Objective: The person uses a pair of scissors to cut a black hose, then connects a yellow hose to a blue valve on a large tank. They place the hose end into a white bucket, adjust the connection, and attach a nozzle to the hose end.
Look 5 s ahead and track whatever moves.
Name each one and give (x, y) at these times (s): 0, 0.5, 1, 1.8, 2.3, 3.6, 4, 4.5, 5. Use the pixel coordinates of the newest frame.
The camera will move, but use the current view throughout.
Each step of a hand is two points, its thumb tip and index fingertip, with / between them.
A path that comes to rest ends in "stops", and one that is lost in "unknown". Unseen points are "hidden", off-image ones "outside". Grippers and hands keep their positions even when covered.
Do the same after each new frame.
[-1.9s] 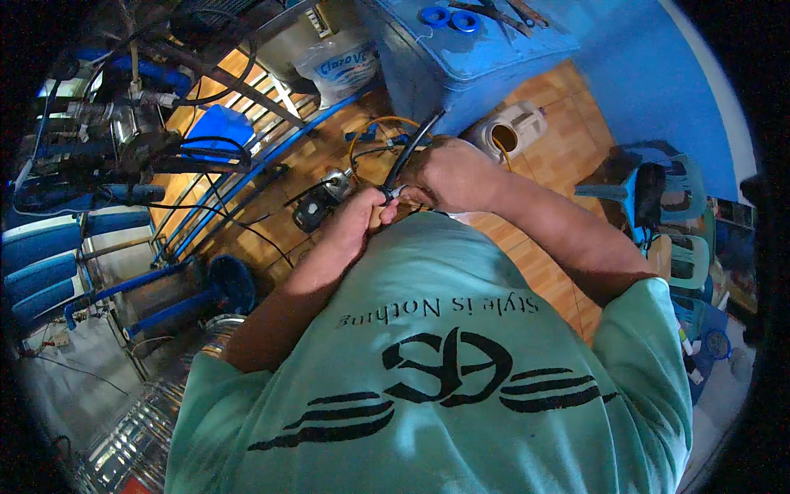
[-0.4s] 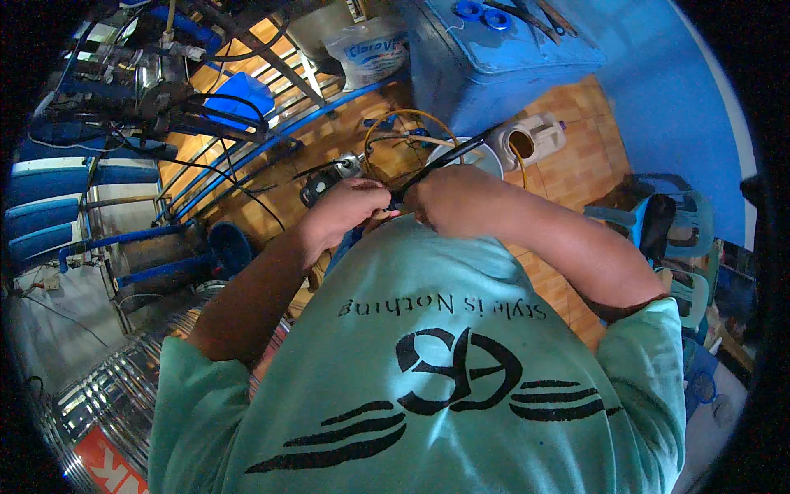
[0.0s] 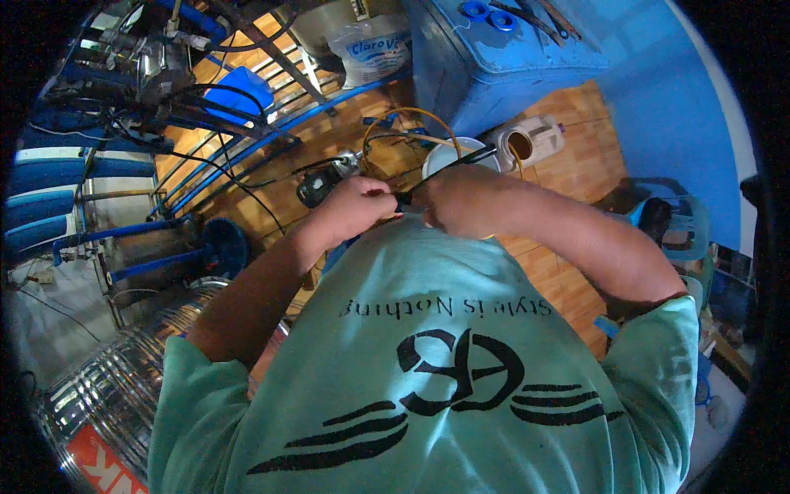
yellow-handled scissors: (411, 212) (409, 209) (413, 206) (423, 192) hidden (437, 118) (543, 106) (580, 56) (570, 14)
black hose joined to a tan tube: (422, 185) (424, 183) (425, 179) (422, 132) (409, 181) (435, 82) (355, 67) (339, 45) (368, 29)
left hand: (388, 203)/(389, 210) (388, 203)/(387, 194) (390, 205)/(387, 195) (379, 173)/(379, 169) (370, 197)/(371, 195) (401, 119)/(398, 133) (334, 109)/(343, 108) (322, 78)/(332, 66) (353, 48)/(371, 53)
right hand: (439, 213)/(440, 214) (440, 213)/(440, 214) (442, 210)/(438, 208) (388, 168)/(392, 169) (375, 209)/(375, 204) (446, 35)/(434, 58) (541, 50)/(531, 48) (563, 34)/(564, 29) outside

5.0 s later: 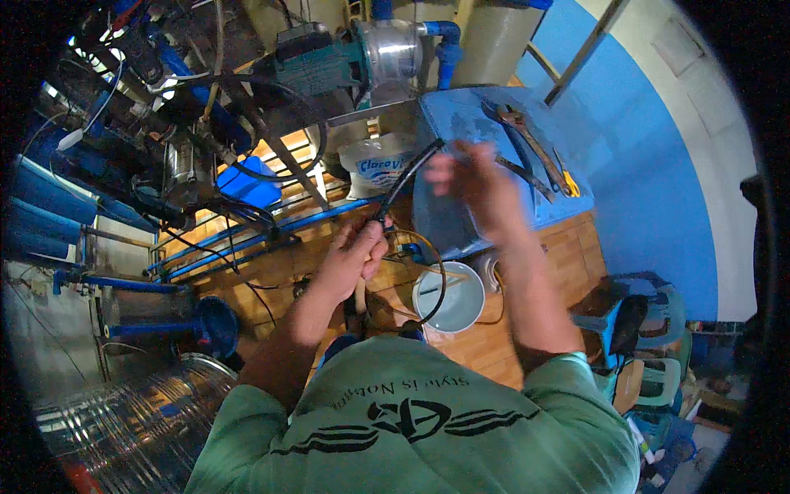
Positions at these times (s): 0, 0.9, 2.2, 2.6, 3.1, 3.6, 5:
black hose joined to a tan tube: (390, 200) (186, 91) (116, 65) (132, 45) (122, 46) (109, 57) (103, 79)
left hand: (376, 223)/(389, 224) (160, 128)/(167, 125) (98, 26)/(118, 19) unknown
right hand: (481, 143)/(450, 148) (179, 98)/(188, 76) (112, 63)/(117, 56) (115, 46)/(128, 35) (110, 40)/(114, 48) (100, 46)/(101, 56) (96, 50)/(93, 63)

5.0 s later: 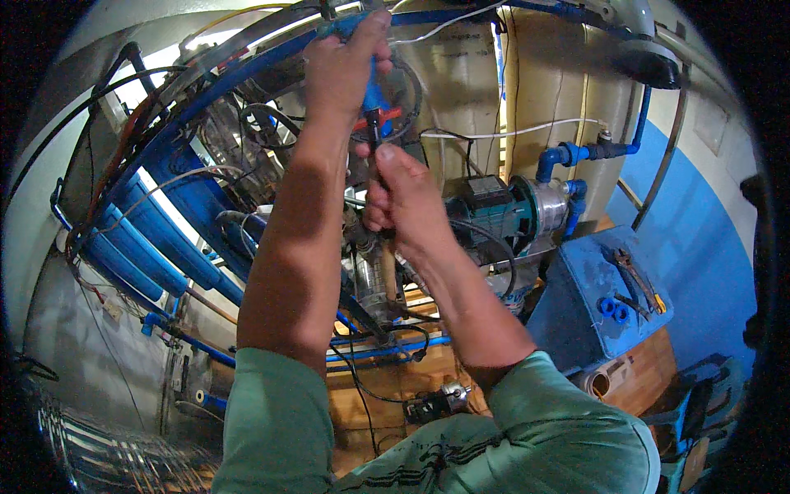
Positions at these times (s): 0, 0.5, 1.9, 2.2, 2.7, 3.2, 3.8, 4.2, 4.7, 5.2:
black hose joined to a tan tube: (380, 185) (398, 200) (401, 190) (394, 188) (394, 186) (402, 184) (401, 184) (383, 178) (397, 194) (400, 189)
left hand: (373, 20)/(378, 41) (369, 124)/(367, 117) (361, 142)/(383, 166) (365, 146)/(381, 143) (365, 136)/(379, 165) (360, 130)/(388, 172) (377, 112)/(401, 159) (386, 109)/(391, 156) (327, 58)/(303, 54) (371, 22)/(347, 14)
right hand: (379, 146)/(355, 153) (423, 126)/(417, 118) (324, 69)/(341, 78) (323, 68)/(335, 75) (327, 70)/(336, 74) (326, 70)/(337, 74) (323, 64)/(336, 74) (319, 62)/(331, 67) (386, 158)/(370, 156) (386, 134)/(367, 146)

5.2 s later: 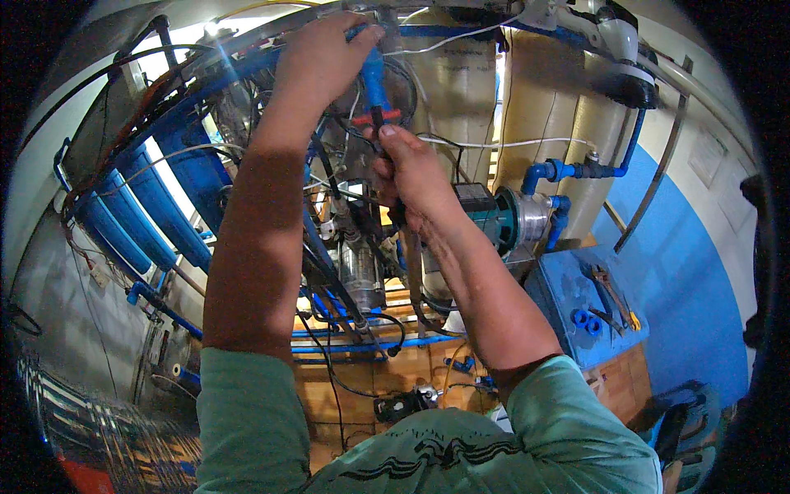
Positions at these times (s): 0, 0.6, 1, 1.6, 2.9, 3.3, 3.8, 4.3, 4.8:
pink plastic stool: hidden hidden hidden hidden (474, 465) (474, 465) (474, 465) (474, 465) (408, 475)
left hand: (382, 31)/(363, 21) (376, 29)/(340, 36) (376, 28)/(340, 28) (371, 128)/(384, 136) (343, 470)/(333, 467) (350, 475)/(340, 473) (352, 469)/(342, 467) (404, 458)/(395, 456) (442, 438)/(436, 437)
right hand: (382, 130)/(364, 139) (383, 125)/(362, 136) (381, 124)/(359, 136) (410, 241)/(394, 248) outside outside outside (468, 474)/(468, 474) (405, 475)/(408, 469)

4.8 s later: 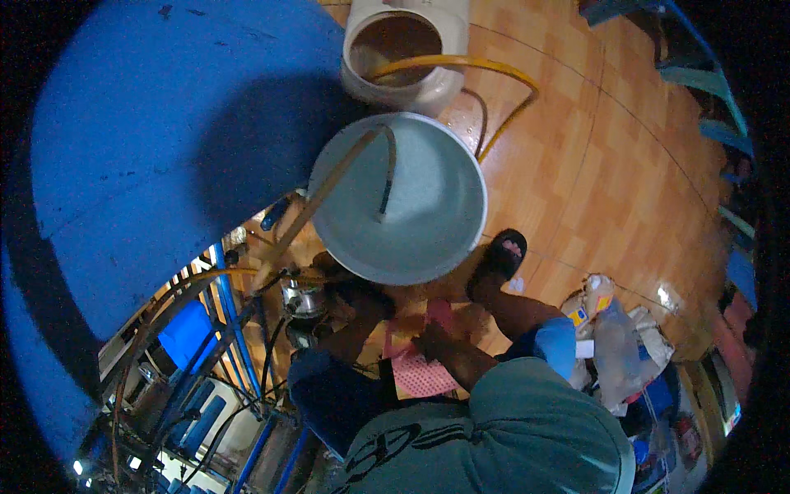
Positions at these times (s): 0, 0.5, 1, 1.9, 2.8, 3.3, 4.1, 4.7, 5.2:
tan hose with dark nozzle tip: (333, 179) (333, 179) (333, 179) (368, 134) (372, 180) (370, 132) (347, 79) (359, 41) (381, 165)
pink plastic stool: (420, 364) (425, 355) (398, 335) stops
left hand: (350, 376)/(350, 372) (346, 360)/(347, 357) (356, 364)/(357, 360) (343, 385)/(343, 383) (374, 374)/(378, 376) (355, 374)/(349, 372) (383, 364)/(372, 363) (384, 360)/(376, 360) (370, 365)/(369, 361)
right hand: (425, 351)/(420, 339) (413, 332)/(410, 323) (388, 306)/(382, 297) (463, 129)/(458, 111) (481, 167)/(473, 152) (493, 149)/(497, 135) (531, 108)/(540, 104) (545, 93)/(552, 86) (477, 166)/(479, 145)

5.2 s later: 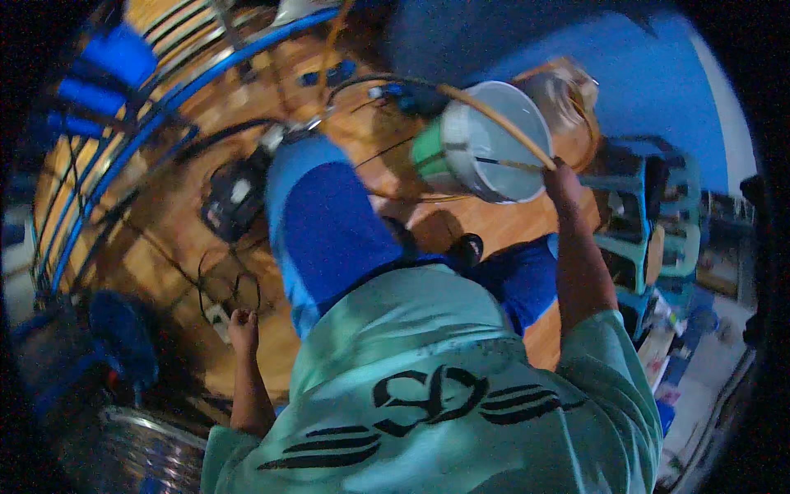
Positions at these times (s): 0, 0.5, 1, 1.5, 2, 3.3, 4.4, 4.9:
tan hose with dark nozzle tip: (504, 123) (476, 149) (471, 151) (471, 151) (478, 139) (491, 164) stops
left hand: (251, 309)/(247, 306) (328, 210)/(295, 156) (335, 190)/(314, 141) (338, 189)/(315, 141) (338, 189)/(313, 139) (491, 167)/(477, 152) stops
right hand: (549, 170)/(551, 164) (539, 175)/(538, 168) (532, 177)/(531, 168) (531, 178)/(529, 170) (527, 174)/(528, 163) (518, 172)/(526, 162) stops

